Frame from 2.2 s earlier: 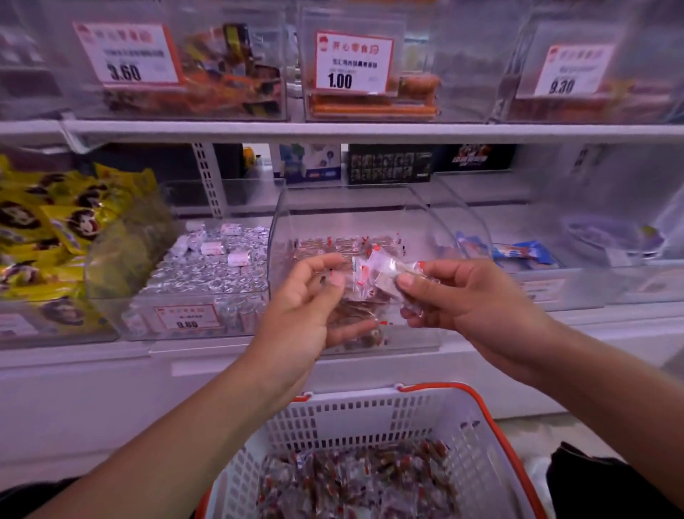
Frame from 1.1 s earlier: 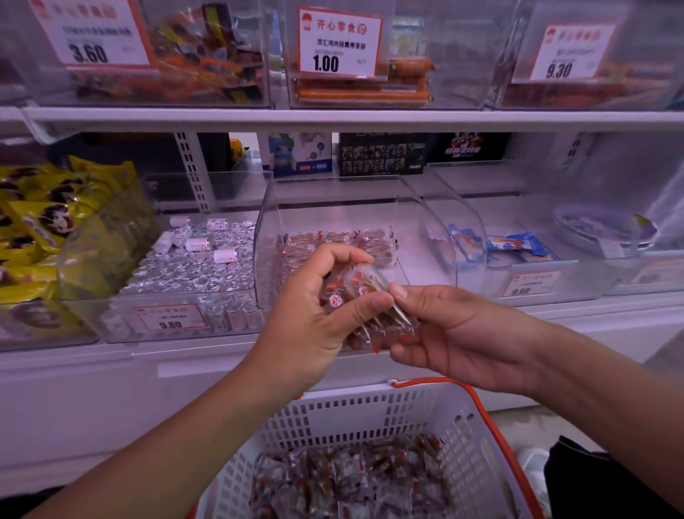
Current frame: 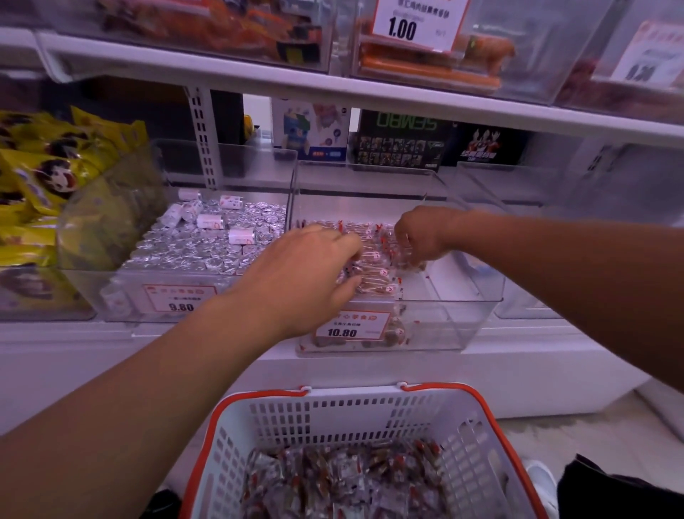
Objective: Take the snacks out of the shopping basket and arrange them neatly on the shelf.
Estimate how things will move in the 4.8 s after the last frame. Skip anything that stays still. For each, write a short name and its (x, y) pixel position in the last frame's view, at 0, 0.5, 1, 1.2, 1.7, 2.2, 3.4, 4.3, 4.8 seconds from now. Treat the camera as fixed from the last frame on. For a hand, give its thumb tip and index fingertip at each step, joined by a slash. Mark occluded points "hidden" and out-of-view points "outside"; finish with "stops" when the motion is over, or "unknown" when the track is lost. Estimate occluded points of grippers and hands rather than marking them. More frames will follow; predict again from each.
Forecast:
bunch of clear-wrapped brown snacks: (399, 248) (399, 251) (410, 263) (410, 263) hidden hidden hidden hidden hidden
bunch of clear-wrapped brown snacks: hidden hidden hidden hidden hidden outside outside (415, 360) (422, 362)
left hand: (366, 268)/(362, 253) (371, 269)/(367, 257) (357, 366)/(335, 381) (306, 509)/(289, 495) outside outside outside (445, 371)/(458, 374) (447, 431)/(454, 382)
right hand: (409, 268)/(409, 252) (414, 270)/(409, 245) (422, 316)/(422, 321) outside outside/(395, 516) outside outside (444, 373)/(408, 304) (436, 386)/(403, 320)

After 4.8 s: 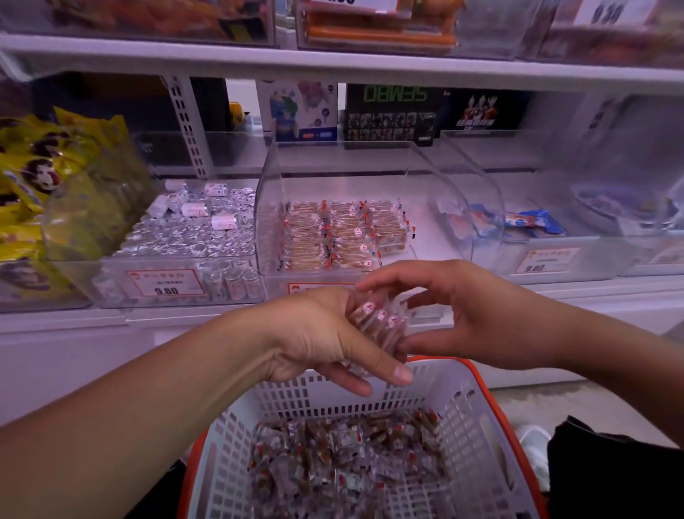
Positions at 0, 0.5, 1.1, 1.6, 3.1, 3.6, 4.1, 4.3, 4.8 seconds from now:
bunch of clear-wrapped brown snacks: (379, 326) (395, 266) (384, 235) (391, 240) hidden hidden hidden hidden hidden
bunch of clear-wrapped brown snacks: hidden hidden hidden hidden (344, 517) outside (338, 511) (346, 509) (368, 389)
left hand: (401, 389)/(411, 344) (401, 289)/(383, 254) (320, 234)/(320, 230) (326, 229)/(327, 228) (331, 496)/(315, 497) (319, 491)/(308, 507) outside outside (346, 373)/(354, 379)
right hand: (394, 348)/(360, 288) (395, 301)/(374, 265) (389, 260)/(395, 239) (400, 260)/(397, 235) outside/(358, 491) outside (371, 517)/(373, 500) (379, 510)/(376, 489) (417, 389)/(401, 376)

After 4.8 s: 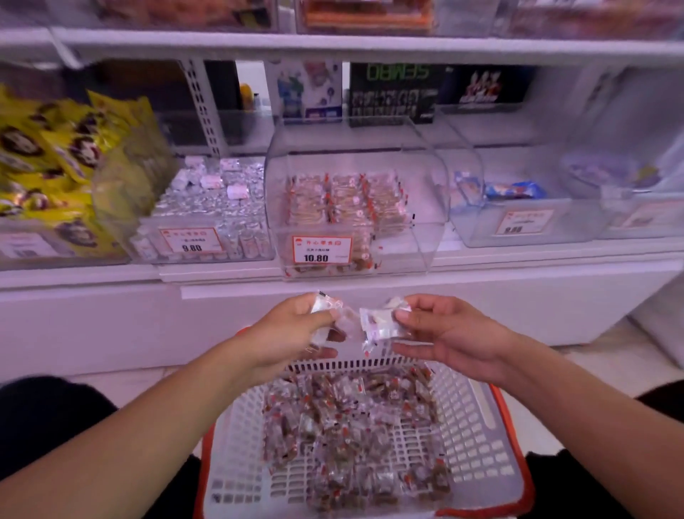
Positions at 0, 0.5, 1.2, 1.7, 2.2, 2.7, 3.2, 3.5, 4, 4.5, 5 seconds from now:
bunch of clear-wrapped brown snacks: (358, 322) (356, 304) (358, 300) (376, 176) (384, 213) (386, 210) hidden hidden hidden hidden hidden
bunch of clear-wrapped brown snacks: hidden hidden hidden hidden hidden hidden hidden hidden (353, 473) (355, 462) (359, 370)
left hand: (341, 310)/(348, 316) (368, 287)/(375, 299) (368, 341)/(371, 280) (344, 215)/(339, 163) (323, 208)/(331, 198) (328, 212)/(333, 207) (328, 433)/(304, 430) (349, 500)/(334, 493) (340, 467)/(335, 458) (326, 463)/(320, 458) (347, 357)/(349, 344)
right hand: (397, 319)/(386, 312) (371, 304)/(366, 284) (362, 315)/(348, 253) (382, 192)/(382, 175) (399, 230)/(387, 213) (399, 223)/(387, 205) (375, 459)/(382, 430) (377, 498)/(398, 444) (371, 486)/(377, 474) (374, 470)/(387, 466) (379, 379)/(367, 366)

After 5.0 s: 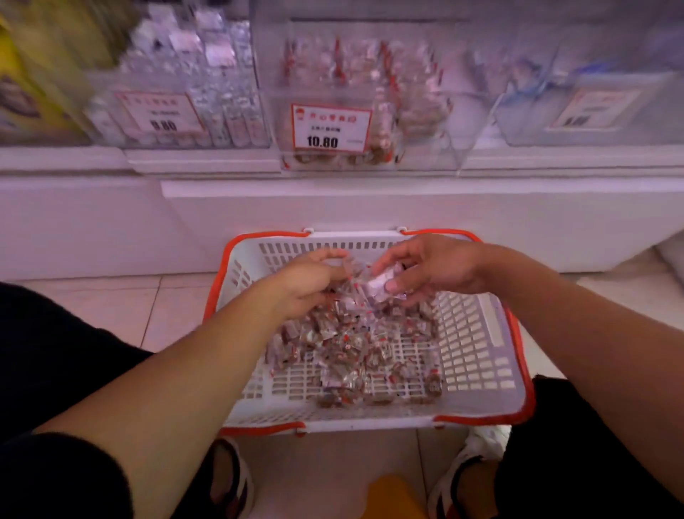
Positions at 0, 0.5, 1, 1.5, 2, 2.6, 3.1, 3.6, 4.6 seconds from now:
bunch of clear-wrapped brown snacks: (367, 284) (386, 194) (393, 190) (380, 195) (405, 186) (424, 34) (435, 94) (418, 113) hidden
left hand: (353, 270)/(355, 257) (376, 184)/(390, 176) (392, 170)/(425, 198) (393, 190)/(415, 184) (405, 232)/(432, 177) outside/(422, 24) (393, 70)/(390, 87) (382, 80)/(395, 77) (381, 88)/(372, 109)
right hand: (389, 293)/(376, 279) (437, 193)/(416, 163) (416, 192)/(405, 146) (405, 206)/(390, 143) (419, 208)/(385, 136) (430, 43)/(411, 14) (422, 109)/(414, 88) (419, 128)/(403, 97) (438, 103)/(430, 102)

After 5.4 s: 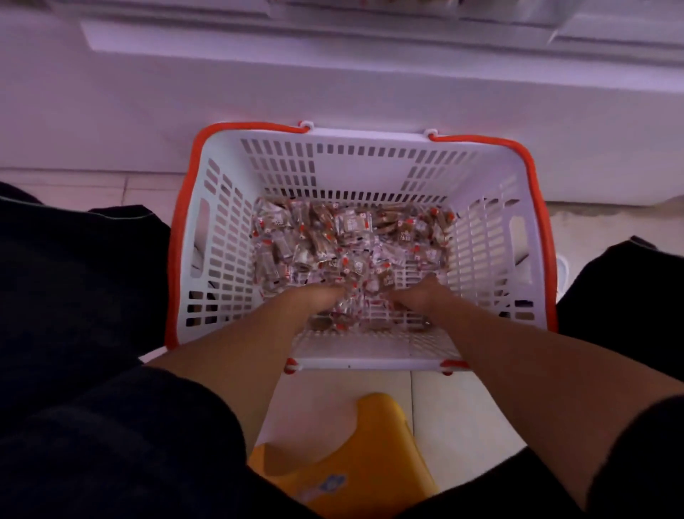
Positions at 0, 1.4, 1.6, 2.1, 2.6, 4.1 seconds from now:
bunch of clear-wrapped brown snacks: hidden (361, 301) (363, 307) (362, 297) (357, 299) outside
left hand: (349, 286)/(331, 294) (337, 308)/(340, 303) (340, 309)/(347, 302) (342, 313)/(347, 306) (343, 275)/(324, 265) outside
right hand: (381, 293)/(421, 285) (376, 294)/(385, 302) (377, 302)/(378, 302) (373, 293)/(380, 296) (388, 302)/(389, 301) unknown

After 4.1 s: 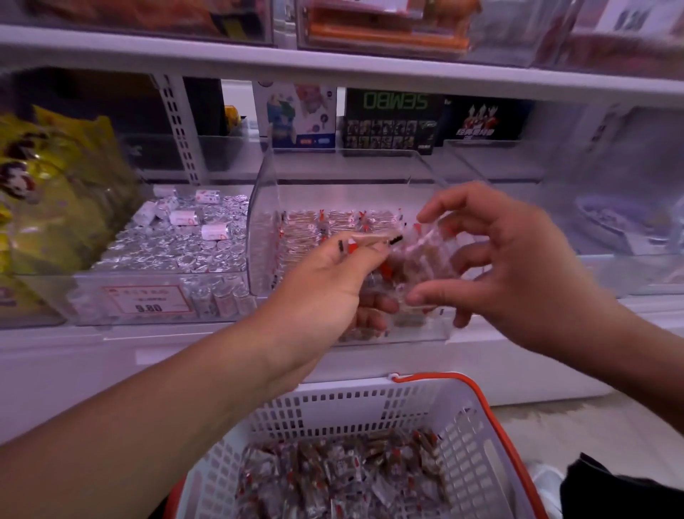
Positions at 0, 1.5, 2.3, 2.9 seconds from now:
bunch of clear-wrapped brown snacks: (404, 268) (391, 234) (394, 221) hidden
left hand: (385, 246)/(398, 247) (366, 181)/(390, 215) (376, 181)/(392, 204) unknown
right hand: (404, 300)/(418, 224) (381, 259)/(377, 189) (388, 242)/(382, 218) unknown

